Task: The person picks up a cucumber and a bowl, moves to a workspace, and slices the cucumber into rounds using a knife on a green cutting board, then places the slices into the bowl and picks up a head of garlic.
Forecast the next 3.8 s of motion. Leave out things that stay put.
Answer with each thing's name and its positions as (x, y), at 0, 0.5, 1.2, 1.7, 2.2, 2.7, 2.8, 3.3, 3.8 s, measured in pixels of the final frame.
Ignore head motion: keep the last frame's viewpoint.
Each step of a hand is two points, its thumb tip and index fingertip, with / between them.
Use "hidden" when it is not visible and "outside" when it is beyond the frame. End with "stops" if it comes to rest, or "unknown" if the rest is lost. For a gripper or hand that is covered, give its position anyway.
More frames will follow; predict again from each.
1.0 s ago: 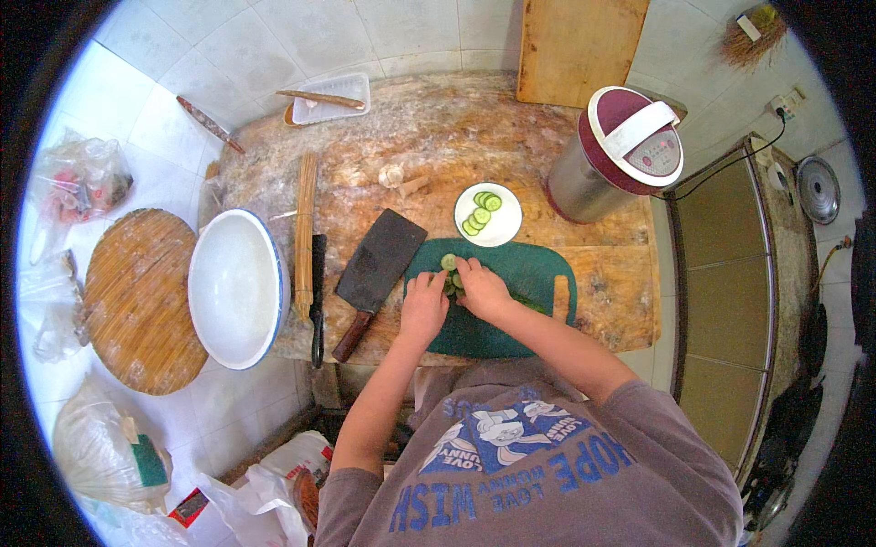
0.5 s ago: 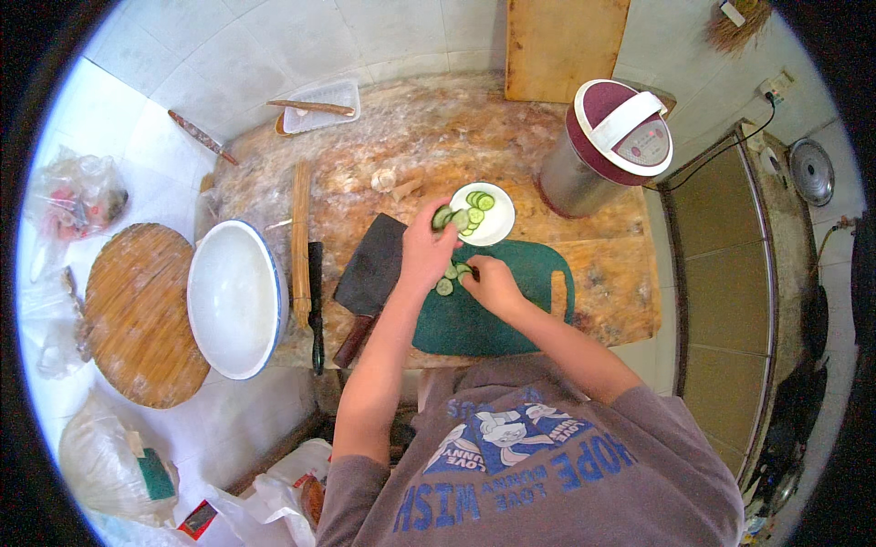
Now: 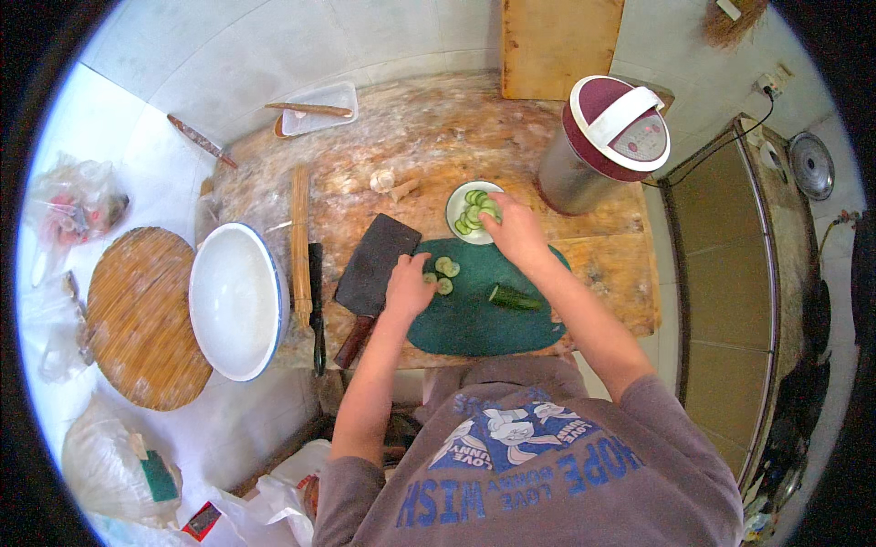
cucumber end piece: (515, 298) (515, 298) (515, 298) (501, 294) (439, 295) (361, 217) (365, 213) (357, 218) (350, 229)
left hand: (435, 282)/(426, 256) (440, 291)/(430, 282) (470, 220)/(460, 202) (469, 313)/(469, 307) (451, 318)/(435, 297) (360, 233)/(353, 212) (363, 227)/(358, 205) (355, 234)/(350, 213) (402, 240)/(407, 238)
right hand: (486, 215)/(489, 202) (444, 276)/(438, 267) (499, 213)/(506, 184) (498, 307)/(504, 283) (444, 305)/(455, 284) (494, 318)/(494, 312) (500, 320)/(499, 313) (497, 324)/(496, 319) (501, 316)/(500, 311)

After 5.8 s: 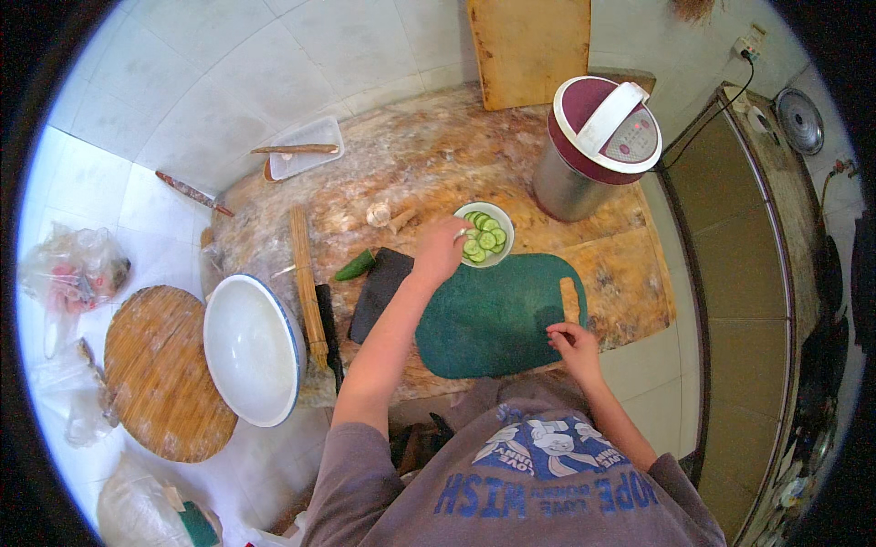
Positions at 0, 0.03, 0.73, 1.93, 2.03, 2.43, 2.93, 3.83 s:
head of garlic: (379, 215) (379, 215) (379, 215) hidden hidden (378, 208) (424, 235) (522, 307)
left hand: (465, 236)/(468, 225) (462, 232)/(463, 221) (448, 245)/(447, 259) (399, 211)/(391, 210) (377, 212)/(370, 203) (373, 218)/(367, 209) (411, 254)/(399, 233) (496, 321)/(492, 306)
right hand: (554, 333)/(549, 330) (553, 334)/(548, 330) (553, 335)/(548, 331) (551, 334)/(546, 332) (555, 335)/(550, 332) (557, 337)/(552, 334) (545, 329)/(542, 320) (530, 330)/(536, 314)

